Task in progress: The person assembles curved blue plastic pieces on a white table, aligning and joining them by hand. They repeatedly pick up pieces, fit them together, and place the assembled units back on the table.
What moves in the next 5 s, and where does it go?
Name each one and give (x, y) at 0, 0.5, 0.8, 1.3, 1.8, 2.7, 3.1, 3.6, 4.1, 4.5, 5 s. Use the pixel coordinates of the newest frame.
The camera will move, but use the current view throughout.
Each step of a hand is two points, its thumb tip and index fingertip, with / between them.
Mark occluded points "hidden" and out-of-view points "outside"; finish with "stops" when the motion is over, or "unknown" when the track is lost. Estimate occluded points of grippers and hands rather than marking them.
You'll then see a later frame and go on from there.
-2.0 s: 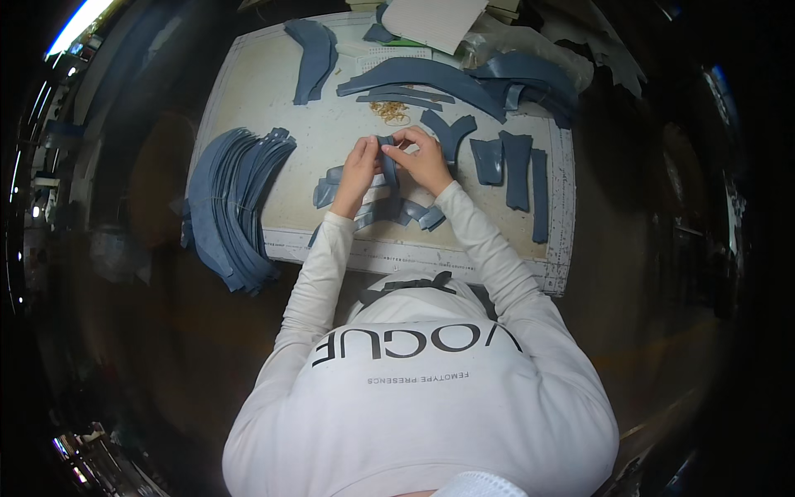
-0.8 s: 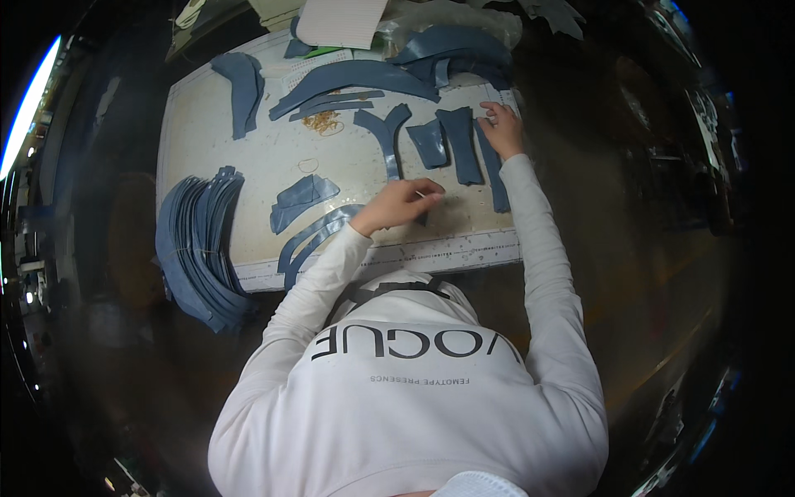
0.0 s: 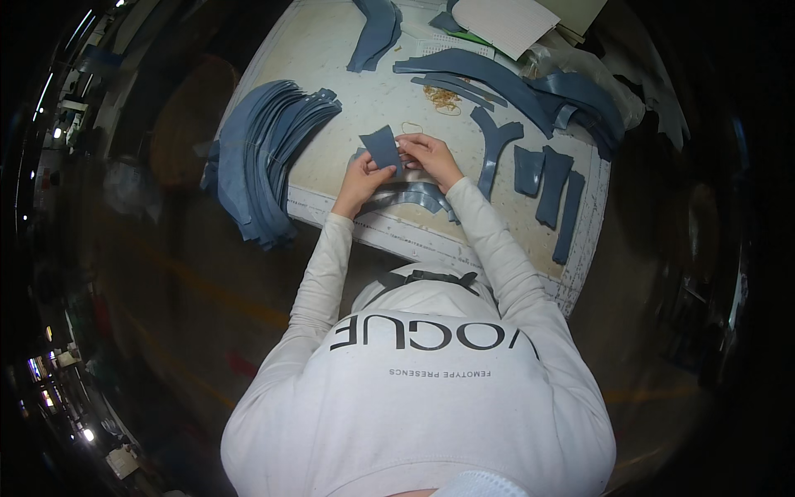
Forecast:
short tapered blue piece: (381, 148) (397, 177) (399, 171) (349, 187) (356, 192) (365, 192) (343, 172) (428, 130) (489, 143) (528, 177) (506, 170)
long flared blue piece: hidden (369, 159) (369, 159) (374, 157) (376, 166) (371, 166) (406, 133) (461, 156) (512, 165) (553, 175) (555, 189)
left hand: (392, 164)/(390, 151) (387, 166)/(397, 170) (380, 172)/(387, 172) (342, 185)/(343, 174) (345, 185)/(353, 178) (358, 181)/(362, 172) (334, 162)/(348, 152) (430, 124)/(442, 121) (503, 155)/(510, 148) (525, 192)/(531, 191) (498, 161)/(503, 162)
right hand: (404, 144)/(399, 143) (407, 157)/(408, 149) (406, 156)/(407, 151) (391, 169)/(389, 152) (391, 170)/(390, 161) (384, 169)/(381, 151) (411, 147)/(410, 128) (477, 116)/(472, 100) (516, 134)/(519, 125) (561, 149)/(564, 147) (554, 157)/(564, 146)

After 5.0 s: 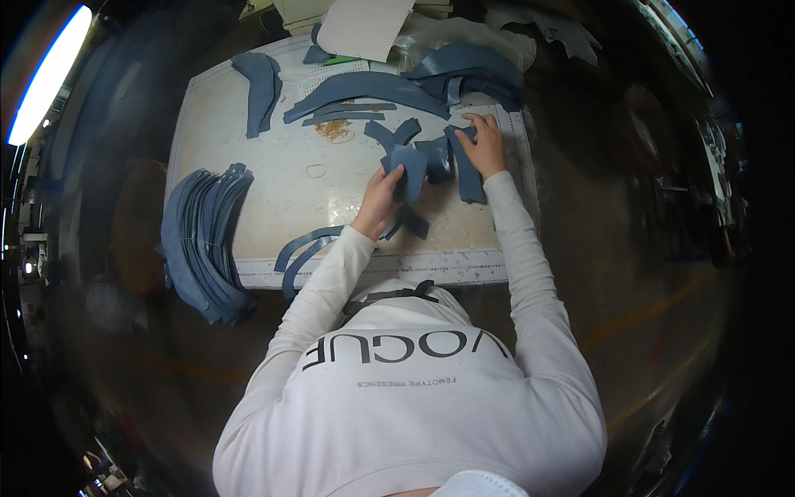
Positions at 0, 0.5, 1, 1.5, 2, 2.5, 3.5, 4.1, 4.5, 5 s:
short tapered blue piece: (409, 170) (428, 148) (434, 159) stops
thin curved blue strip: (306, 255) (306, 255) (306, 255) (303, 261) (251, 207) (319, 124) (394, 169) stops
thin curved blue strip: (317, 234) (317, 234) (317, 234) (308, 240) (299, 185) (339, 151) (403, 170) stops
left hand: (399, 165)/(407, 163) (372, 169)/(376, 159) (244, 252)/(245, 249) (301, 287)/(300, 291) (261, 205)/(251, 203) (335, 143)/(328, 130) (403, 187)/(405, 188) (390, 194)/(386, 189) (390, 199)/(389, 190) (390, 193)/(387, 191)
right hand: (458, 134)/(464, 119) (433, 149)/(441, 150) (384, 192)/(391, 187) (366, 241)/(365, 226) (337, 168)/(320, 149) (356, 124)/(352, 104) (397, 139)/(403, 125) (408, 186)/(414, 172) (400, 175)/(404, 171) (408, 197)/(412, 190)

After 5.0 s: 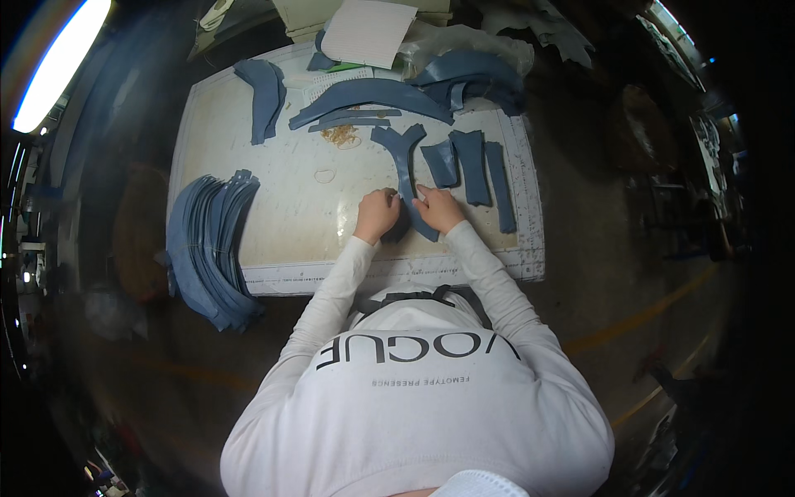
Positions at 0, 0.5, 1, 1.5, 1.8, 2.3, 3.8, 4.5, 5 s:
small stack of curved blue panels: (470, 67) (470, 67) (465, 72) (447, 90) (345, 178) (314, 227) (327, 226) (280, 218) (391, 146)
left hand: (397, 198)/(393, 196) (356, 211)/(356, 201) (333, 233)/(335, 227) (347, 187)/(334, 162) (312, 216)/(310, 205) (291, 275)/(274, 267) (295, 271)/(273, 262) (248, 240)/(247, 230) (348, 229)/(349, 213)
right hand: (414, 202)/(418, 194) (497, 79)/(500, 74) (501, 81)/(513, 70) (480, 90)/(465, 78) (373, 153)/(361, 144) (363, 204)/(356, 191) (485, 58)/(488, 46) (325, 214)/(315, 198) (380, 143)/(376, 141)

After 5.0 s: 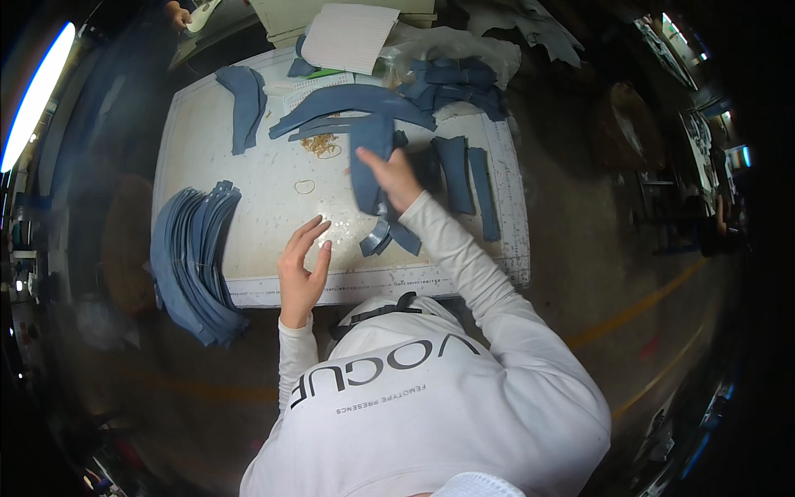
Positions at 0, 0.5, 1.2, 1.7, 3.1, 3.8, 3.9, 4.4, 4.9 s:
small stack of curved blue panels: (370, 155) (459, 66) stops
thick stack of curved blue panels: (247, 103) (247, 103) (249, 95) (248, 95) (294, 261) (292, 239) stops
wide blue piece: hidden hidden (301, 63) (301, 63) (301, 63) (301, 63) (301, 63) (299, 61) (275, 229)
left hand: (327, 244)/(327, 228) (305, 257)/(306, 247) (252, 114)/(236, 123) (252, 97)/(253, 103) (239, 286)/(263, 252) (274, 293)/(275, 287) (288, 303)/(300, 299) (294, 294)/(302, 290) (282, 243)/(286, 238)
right hand: (359, 153)/(356, 150) (450, 93)/(459, 62) (441, 215)/(436, 197) (433, 220)/(430, 208) (291, 252)/(294, 247) (311, 88)/(307, 66) (305, 84)/(311, 66) (304, 69)/(307, 68) (285, 210)/(292, 215)

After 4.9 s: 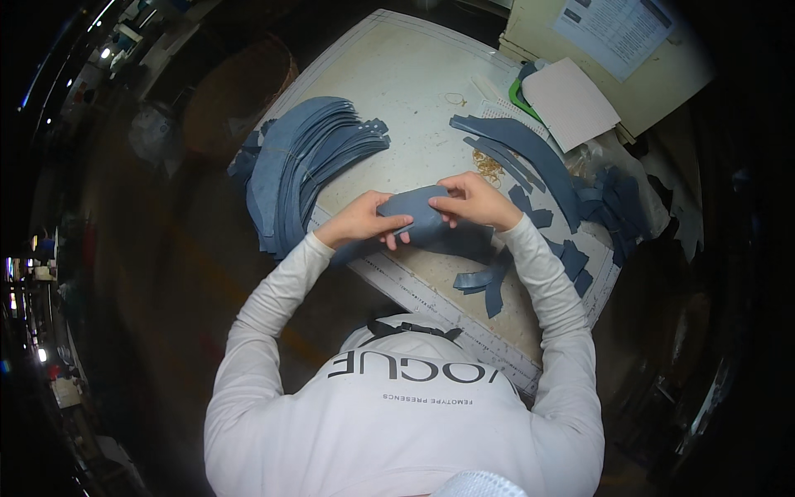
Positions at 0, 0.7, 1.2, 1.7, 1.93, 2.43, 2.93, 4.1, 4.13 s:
thick stack of curved blue panels: (416, 241) (416, 241) (412, 221) stops
wide blue piece: (416, 211) (291, 239) hidden hidden hidden hidden hidden hidden hidden
curved blue panel: hidden (404, 225) (411, 223) (392, 237) (393, 227) (398, 225) (443, 217) (531, 153) (530, 153)
left hand: (408, 226)/(410, 221) (310, 193)/(317, 188) (368, 249)/(356, 239) (336, 259)/(329, 255) (341, 246)/(333, 231) (343, 238)/(335, 233) (361, 228)/(358, 219) (488, 129)/(487, 120) (488, 130)/(487, 120)
right hand: (435, 203)/(435, 210) (479, 230)/(481, 222) (459, 240)/(469, 221) (447, 238)/(452, 233) (439, 232)/(445, 221) (434, 240)/(446, 230) (498, 215)/(500, 207) (562, 185)/(566, 182) (560, 186)/(567, 181)

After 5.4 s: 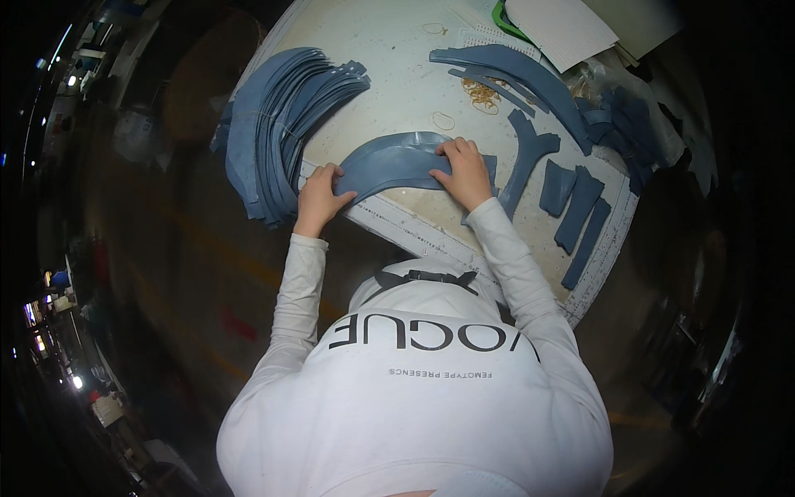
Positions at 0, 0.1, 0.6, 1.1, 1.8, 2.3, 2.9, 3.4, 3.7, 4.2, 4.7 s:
curved blue panel: (395, 164) (394, 166) (389, 175) (395, 185) (414, 148) (508, 60) (518, 66) (525, 69) stops
curved blue panel: hidden hidden hidden hidden hidden (426, 160) (426, 160) (395, 164) (397, 186) (404, 207) (393, 171)
left hand: (353, 193)/(340, 175) (356, 194)/(339, 174) (347, 194)/(331, 186) (338, 200)/(330, 198) (392, 181)/(388, 146) (417, 81)/(419, 76) (347, 152)/(345, 148) (360, 189)/(343, 172) (360, 188)/(346, 170) (361, 213)/(352, 209) (358, 193)/(342, 182)
right hand: (435, 173)/(441, 154) (438, 170)/(442, 155) (443, 187)/(449, 183) (456, 195)/(463, 192) (437, 161)/(445, 154) (569, 78)/(569, 75) (563, 97)/(568, 93) (449, 168)/(452, 153) (460, 197)/(461, 187) (467, 210)/(468, 199) (446, 171)/(450, 155)

